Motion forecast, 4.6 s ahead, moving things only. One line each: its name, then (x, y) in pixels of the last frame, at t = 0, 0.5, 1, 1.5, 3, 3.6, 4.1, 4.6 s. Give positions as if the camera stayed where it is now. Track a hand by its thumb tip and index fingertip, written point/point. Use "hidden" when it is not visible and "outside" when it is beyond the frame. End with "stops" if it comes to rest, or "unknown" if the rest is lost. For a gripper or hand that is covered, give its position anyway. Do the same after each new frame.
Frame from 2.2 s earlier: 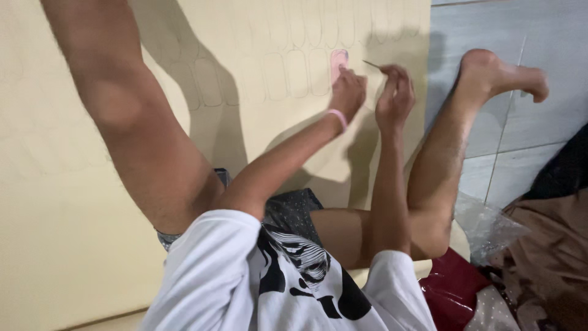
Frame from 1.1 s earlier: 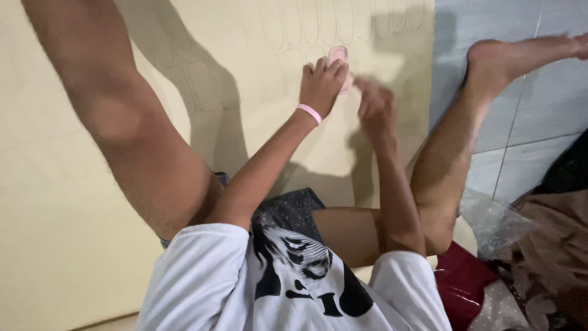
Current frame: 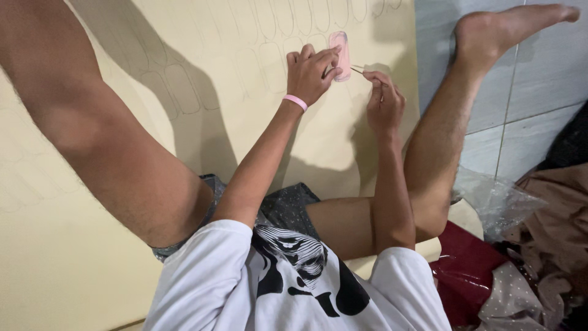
pink oblong template: (340, 56) (340, 55) (340, 56) (339, 57) (355, 54) stops
thin pen refill: (358, 72) (357, 72) hidden hidden (371, 67) (372, 68) hidden hidden
left hand: (341, 71)/(332, 69) (342, 70)/(333, 69) (353, 77)/(363, 58) (350, 72)/(349, 51) (356, 70)/(353, 58) (356, 68)/(352, 61) (362, 70)/(367, 56) (364, 68)/(364, 52)
right hand: (377, 78)/(369, 74) (375, 79)/(369, 76) (355, 84)/(344, 78) (358, 24)/(345, 28) (389, 75)/(382, 71) (389, 75)/(384, 72) (371, 73)/(366, 70) (365, 30)/(364, 26)

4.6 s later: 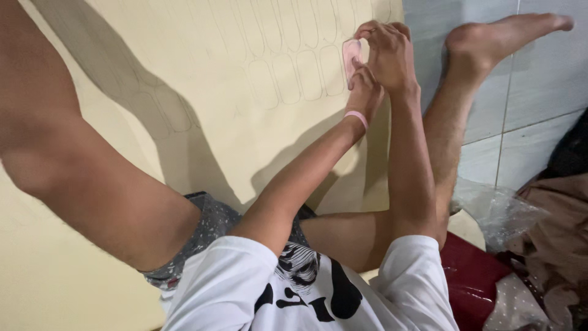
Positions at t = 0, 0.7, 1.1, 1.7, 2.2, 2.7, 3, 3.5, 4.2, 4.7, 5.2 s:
pink oblong template: (352, 63) (350, 61) (350, 63) (366, 57) (364, 52) (369, 61) (369, 52) (368, 57) (385, 53) (245, 117) (237, 133)
thin pen refill: hidden (352, 87) (375, 70) (395, 65) (394, 48) (386, 63) (382, 72) (375, 84) (419, 57) hidden hidden
left hand: (362, 77)/(361, 61) (345, 74)/(347, 71) (353, 80)/(356, 56) (371, 74)/(374, 43) (386, 68)/(386, 60) (382, 82)/(384, 75) (374, 71)/(378, 54) (370, 71)/(371, 61) (389, 69)/(378, 67) (238, 140)/(242, 129) (166, 168)/(152, 149)
right hand: (361, 40)/(360, 37) (368, 95)/(358, 92) (388, 84)/(381, 79) (413, 76)/(404, 73) (413, 50)/(404, 49) (376, 53)/(375, 40) (402, 60)/(392, 53) (396, 91)/(383, 87) (442, 69)/(433, 66) (457, 35)/(446, 31) (255, 135)/(261, 115)

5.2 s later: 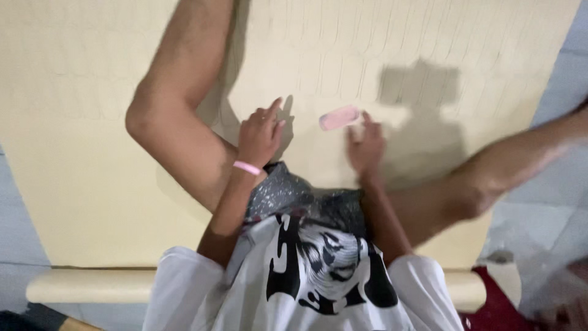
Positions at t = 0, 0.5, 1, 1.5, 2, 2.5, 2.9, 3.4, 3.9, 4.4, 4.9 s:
pink oblong template: (339, 119) (325, 120) (311, 122) (309, 120) (300, 121) (291, 116) (292, 116) (293, 116) (295, 112) (297, 112) (293, 109)
left hand: (283, 122)/(283, 99) (324, 121)/(324, 92) (311, 131)/(310, 108) (311, 128)/(305, 105) (257, 90)/(252, 84) (252, 87)/(248, 81) (254, 88)/(250, 81) (273, 105)/(271, 96) (292, 122)/(297, 110) (294, 127)/(308, 112) (290, 124)/(294, 115)
right hand: (358, 127)/(369, 111) (345, 123)/(356, 104) (385, 113)/(398, 98) (457, 106)/(481, 100) (321, 130)/(337, 111) (290, 136)/(296, 112) (292, 134)/(297, 111) (292, 134)/(298, 111) (326, 110)/(332, 95) (294, 128)/(288, 124) (309, 128)/(302, 121)

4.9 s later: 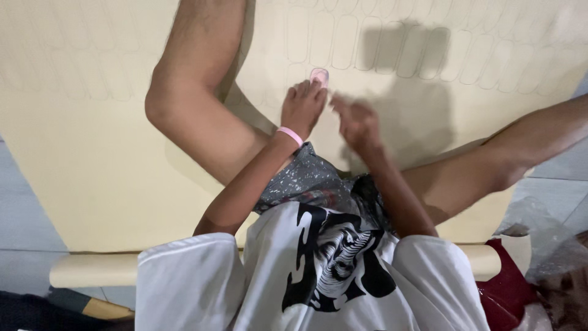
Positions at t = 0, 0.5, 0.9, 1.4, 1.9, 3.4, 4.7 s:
pink oblong template: (318, 85) (316, 89) (335, 92) (335, 91) (335, 88) (352, 95) (352, 90)
thin pen refill: hidden (317, 113) (353, 102) (359, 103) hidden (360, 108) hidden
left hand: (316, 102)/(321, 92) (307, 97)/(316, 86) (328, 108)/(330, 96) (327, 108)/(328, 97) (341, 104)/(348, 87) (344, 113)/(341, 102) (357, 108)/(364, 89)
right hand: (339, 106)/(332, 99) (333, 115)/(323, 116) (371, 111)/(363, 106) (377, 109)/(369, 105) (349, 104)/(342, 103) (377, 120)/(369, 116) (376, 94)/(368, 95)

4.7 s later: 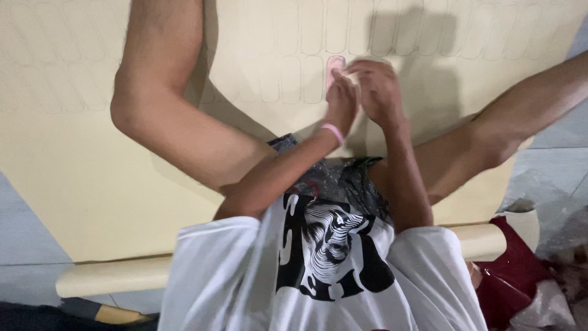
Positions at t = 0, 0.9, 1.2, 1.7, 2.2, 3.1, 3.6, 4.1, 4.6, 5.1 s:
pink oblong template: (334, 75) (336, 80) (335, 78) (353, 82) (353, 80) (349, 81) (348, 84) (340, 86) (335, 85) (335, 85)
thin pen refill: hidden (341, 118) (331, 103) (361, 99) (364, 99) hidden hidden hidden (348, 110) (348, 109)
left hand: (341, 93)/(346, 73) (326, 93)/(331, 81) (325, 91)/(329, 82) (345, 100)/(351, 76) (345, 101)/(351, 77) (360, 108)/(365, 89) (341, 104)/(348, 89) (332, 100)/(336, 88) (330, 102)/(323, 96) (330, 101)/(323, 96)
right hand: (354, 76)/(347, 78) (355, 117)/(346, 115) (349, 110)/(340, 110) (379, 107)/(372, 102) (381, 106)/(375, 101) (351, 101)/(347, 96) (376, 100)/(365, 96) (367, 116)/(356, 114) (361, 122)/(355, 118) (361, 119)/(354, 115)

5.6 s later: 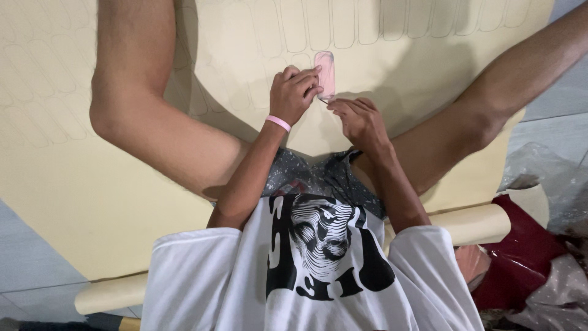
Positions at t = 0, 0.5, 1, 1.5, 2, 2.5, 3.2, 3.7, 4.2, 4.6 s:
pink oblong template: (325, 75) (342, 73) (343, 74) (345, 75) (348, 72) (348, 72) (344, 77) (340, 74) (351, 63) (337, 55)
thin pen refill: (324, 102) (357, 89) (361, 89) (361, 89) hidden hidden hidden hidden (372, 80) (378, 79)
left hand: (323, 89)/(314, 88) (339, 88)/(334, 79) (342, 91)/(339, 79) (342, 89)/(340, 79) (347, 99)/(350, 90) (350, 88)/(356, 87) (334, 91)/(343, 74) (332, 86)/(337, 72) (349, 80)/(351, 58) (335, 71)/(336, 47)
right hand: (344, 108)/(334, 108) (374, 98)/(367, 94) (381, 96)/(374, 93) (381, 95)/(375, 91) (370, 80)/(362, 80) (359, 82)/(349, 85) (370, 101)/(360, 96) (365, 105)/(355, 104) (394, 88)/(384, 84) (400, 86)/(392, 83)

